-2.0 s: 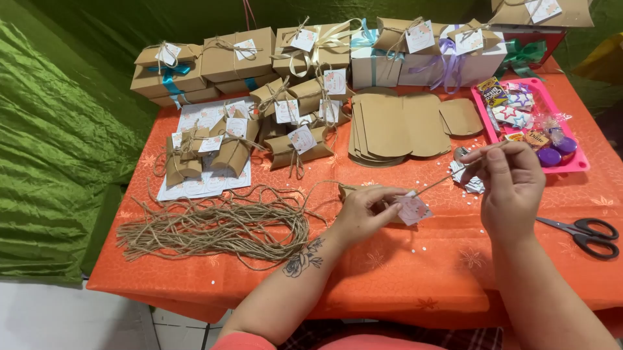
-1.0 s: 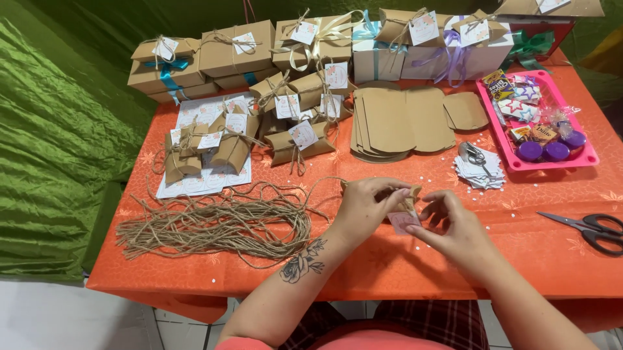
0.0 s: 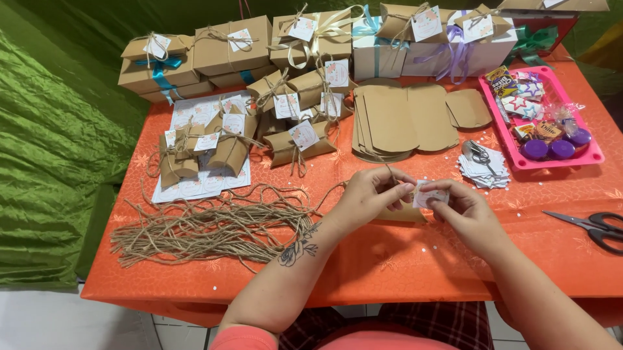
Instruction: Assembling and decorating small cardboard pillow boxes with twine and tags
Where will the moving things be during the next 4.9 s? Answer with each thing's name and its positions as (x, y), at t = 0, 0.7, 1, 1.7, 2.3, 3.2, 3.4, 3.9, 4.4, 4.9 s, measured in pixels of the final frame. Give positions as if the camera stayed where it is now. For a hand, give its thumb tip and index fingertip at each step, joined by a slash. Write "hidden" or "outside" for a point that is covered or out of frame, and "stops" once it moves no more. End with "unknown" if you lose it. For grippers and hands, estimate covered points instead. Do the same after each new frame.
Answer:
kraft pillow box tied with twine: (394, 209) (392, 205) (389, 203) (386, 201) (388, 204) (381, 203) stops
white printed gift tag: (430, 194) (424, 212) (435, 203) (415, 209) (414, 200) (408, 207) (415, 208) (421, 202) (419, 206) (403, 212)
piece of jute twine: (399, 185) (394, 197) (397, 196) (390, 203) (385, 196) (389, 194) (391, 194) (394, 195) (393, 196) (388, 196)
left hand: (409, 188)/(413, 184) (418, 204)/(426, 191) (375, 181)/(383, 176) (394, 204)/(397, 181) (404, 189)/(400, 182) (378, 190)/(378, 179) (375, 191)/(375, 187) (368, 198)/(368, 194) stops
right hand: (431, 203)/(422, 189) (420, 201)/(419, 194) (429, 192)/(428, 189) (419, 195)/(415, 192) (417, 193)/(416, 185) (413, 189)/(412, 185) (424, 196)/(423, 196) (434, 192)/(432, 183) (427, 200)/(429, 195) (413, 206)/(414, 208)

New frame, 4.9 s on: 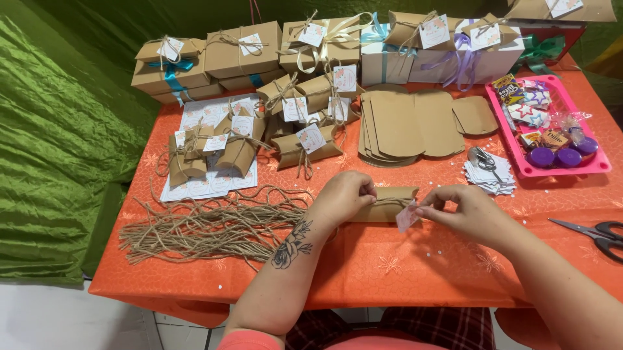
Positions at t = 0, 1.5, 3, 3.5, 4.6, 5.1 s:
piece of jute twine: (393, 200) (388, 200) (400, 202) (401, 193) (384, 187) (379, 181)
left hand: (373, 201)/(372, 198) (373, 201)/(372, 198) (392, 205)/(379, 204) (396, 198)/(388, 201) (386, 172)/(393, 159) (373, 186)/(372, 181)
right hand: (418, 211)/(419, 213) (411, 208)/(409, 205) (429, 210)/(424, 218) (412, 188)/(404, 181) (386, 191)/(384, 190) (387, 176)/(385, 179)

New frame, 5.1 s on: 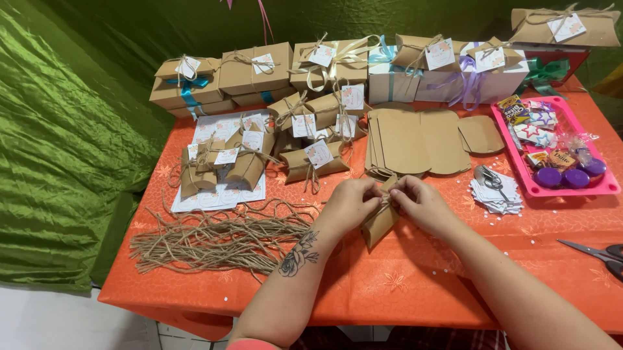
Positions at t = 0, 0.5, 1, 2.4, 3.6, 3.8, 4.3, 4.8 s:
kraft pillow box tied with twine: (381, 216) (382, 216) (383, 216) (377, 215) (373, 216) (372, 217) (373, 217) (389, 191)
white printed gift tag: hidden hidden hidden (400, 202) (394, 200) (394, 200) (394, 200) (414, 191)
piece of jute twine: (385, 197) (388, 195) (388, 193) (385, 201) (378, 207) (378, 207) (379, 205) (397, 190)
left hand: (379, 202)/(378, 198) (388, 203)/(381, 198) (388, 200)/(391, 195) (380, 201)/(383, 196) (360, 195)/(360, 191) (356, 195)/(358, 192) (352, 202)/(346, 183) (374, 219)/(367, 177)
right hand: (393, 193)/(391, 196) (393, 193)/(390, 194) (398, 193)/(397, 184) (393, 205)/(400, 205) (400, 227)/(407, 227) (401, 232)/(407, 229) (415, 191)/(421, 187) (419, 182)/(414, 177)

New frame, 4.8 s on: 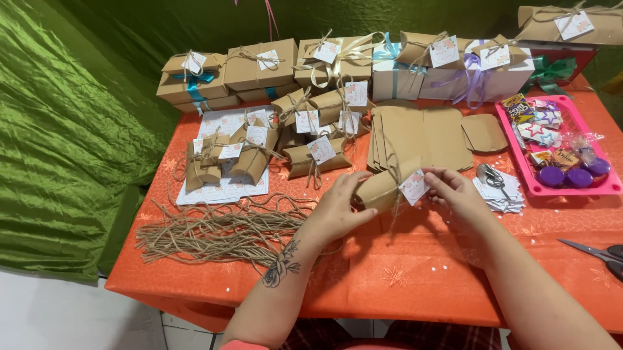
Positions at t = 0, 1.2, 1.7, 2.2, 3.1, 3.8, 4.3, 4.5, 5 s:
kraft pillow box tied with twine: (389, 186) (395, 179) (389, 174) (299, 105) (235, 138) stops
white printed gift tag: (415, 187) (422, 180) (412, 176) (333, 102) (250, 117) stops
piece of jute twine: (398, 185) (405, 177) (396, 171) (306, 93) (236, 126) stops
left hand: (374, 213)/(368, 172) (370, 201)/(355, 171) (360, 191)/(345, 161) (280, 142)/(248, 111) (232, 147)/(208, 134) (404, 198)/(395, 140) (413, 230)/(397, 170) (415, 269)/(425, 216) (387, 119)/(380, 121)
right hand: (419, 178)/(416, 173) (445, 166)/(434, 164) (430, 170)/(426, 161) (420, 177)/(409, 173) (401, 194)/(399, 181) (401, 199)/(418, 158) (397, 196)/(424, 158) (412, 221)/(408, 185) (415, 114)/(425, 111)

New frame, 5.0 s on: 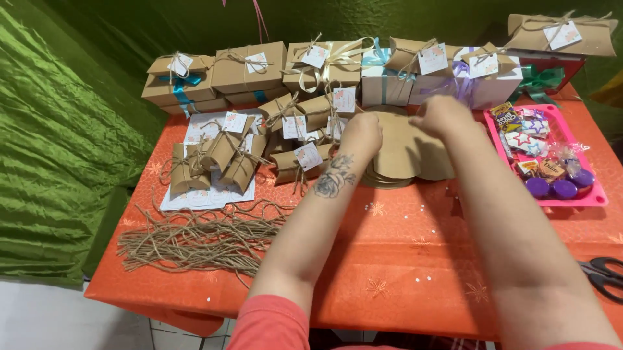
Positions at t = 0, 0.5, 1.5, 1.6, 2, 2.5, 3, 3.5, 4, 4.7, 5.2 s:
plain kraft pillow box blank: (394, 146) (391, 144) (415, 163) (401, 169) (382, 188) (385, 191) (390, 190) (388, 189) (396, 193) (398, 196) (397, 198)
left hand: (380, 126)/(373, 128) (382, 151)/(374, 145) (403, 202)/(378, 160) (384, 195)/(371, 157) (392, 219)/(387, 167) (390, 236)/(390, 168) (390, 239)/(384, 160) (402, 218)/(385, 170) (408, 227)/(399, 175) (413, 235)/(402, 174) (411, 237)/(403, 177)
right hand: (408, 122)/(417, 119) (400, 147)/(413, 131) (385, 213)/(423, 155) (382, 223)/(417, 161) (373, 244)/(398, 171) (376, 237)/(401, 176) (378, 232)/(405, 173) (376, 242)/(403, 177) (387, 237)/(426, 185) (386, 230)/(403, 186) (388, 234)/(399, 196)

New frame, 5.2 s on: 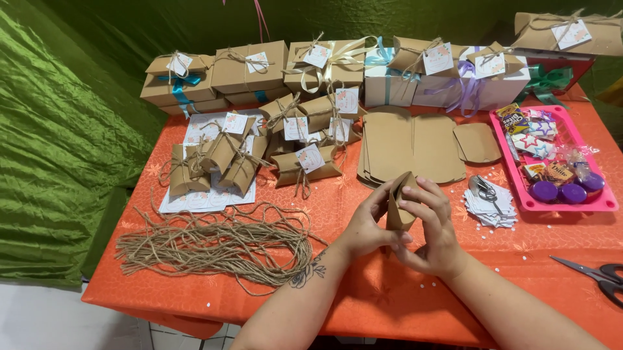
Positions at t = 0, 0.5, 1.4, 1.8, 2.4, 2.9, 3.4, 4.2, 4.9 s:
plain kraft pillow box blank: (400, 204) (393, 195) (399, 211) (403, 211) (391, 209) (393, 217) (403, 201) (389, 200) (389, 200)
left hand: (414, 244)/(406, 181) (408, 228)/(378, 164) (400, 208)/(386, 206) (394, 203)/(394, 202) (375, 190)/(385, 199) (379, 189)/(393, 195) (377, 193)/(377, 170) (415, 240)/(380, 165) (406, 240)/(382, 159)
right hand: (390, 240)/(401, 201) (398, 219)/(404, 192) (428, 218)/(428, 212) (420, 217)/(426, 206) (409, 223)/(413, 210) (414, 223)/(413, 222) (415, 206)/(437, 196) (397, 201)/(388, 203) (381, 241)/(394, 176)

